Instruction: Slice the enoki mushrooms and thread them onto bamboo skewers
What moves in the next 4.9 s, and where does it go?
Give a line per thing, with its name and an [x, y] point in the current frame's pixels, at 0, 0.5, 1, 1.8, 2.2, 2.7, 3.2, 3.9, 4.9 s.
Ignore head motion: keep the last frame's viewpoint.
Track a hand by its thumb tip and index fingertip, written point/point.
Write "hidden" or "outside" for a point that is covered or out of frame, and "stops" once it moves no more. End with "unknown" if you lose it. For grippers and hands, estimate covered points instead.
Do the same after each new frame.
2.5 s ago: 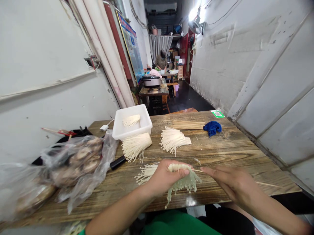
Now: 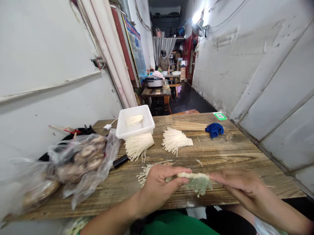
enoki mushroom bunch: [197, 181] [199, 181] [198, 182] [181, 172] [183, 166] [186, 162] [178, 157] [146, 119] hidden
bamboo skewer: hidden hidden hidden [201, 165] [204, 163] [202, 162] [199, 155] [158, 117] hidden
left hand: [189, 180]/[193, 173] [192, 182]/[196, 175] [193, 182]/[196, 176] [180, 163]/[183, 161] [181, 163]/[182, 154] [186, 160]/[188, 161] [180, 154]/[183, 146] [125, 180]/[120, 169] unknown
right hand: [223, 184]/[205, 175] [223, 185]/[204, 176] [215, 182]/[201, 179] [210, 169]/[201, 165] [215, 166]/[205, 166] [212, 163]/[202, 163] [207, 158]/[199, 157] [161, 120]/[160, 122] unknown

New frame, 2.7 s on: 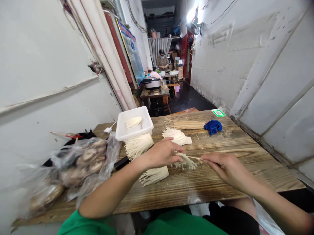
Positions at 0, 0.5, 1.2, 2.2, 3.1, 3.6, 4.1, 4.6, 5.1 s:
enoki mushroom bunch: [184, 160] [176, 155] [143, 121] hidden [133, 122] stops
bamboo skewer: [199, 159] [196, 153] [154, 117] hidden hidden hidden hidden hidden hidden
bamboo skewer: hidden hidden hidden hidden hidden hidden [161, 105] [218, 147] [216, 150]
enoki mushroom bunch: [173, 134] [173, 134] [173, 134] [173, 134] [173, 134] [173, 134] [173, 134] [182, 134] [188, 137]
left hand: [183, 158]/[185, 158] [176, 152]/[180, 144] [126, 180]/[120, 170] unknown
right hand: [207, 160]/[199, 160] [203, 155]/[196, 155] [157, 120]/[157, 122] unknown

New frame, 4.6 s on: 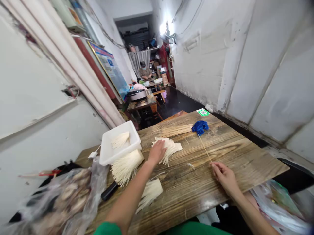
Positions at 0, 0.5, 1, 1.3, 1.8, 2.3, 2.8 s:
bamboo skewer: [205, 149] [204, 152] [204, 153] [203, 153] [194, 148] [178, 148] [167, 163]
enoki mushroom bunch: [164, 146] [164, 147] [164, 147] [162, 147] [142, 142] [146, 170] [158, 183]
left hand: [166, 148]/[164, 142] [166, 147]/[167, 140] [167, 142]/[164, 141] [165, 140]/[163, 140] [138, 136]/[139, 135] [135, 162]/[139, 157] [151, 175]/[158, 169]
right hand: [211, 163]/[209, 164] [214, 168]/[209, 169] [214, 169]/[209, 169] [214, 169]/[209, 169] [207, 162]/[202, 159] [185, 158]/[176, 155] [161, 172]/[163, 171]

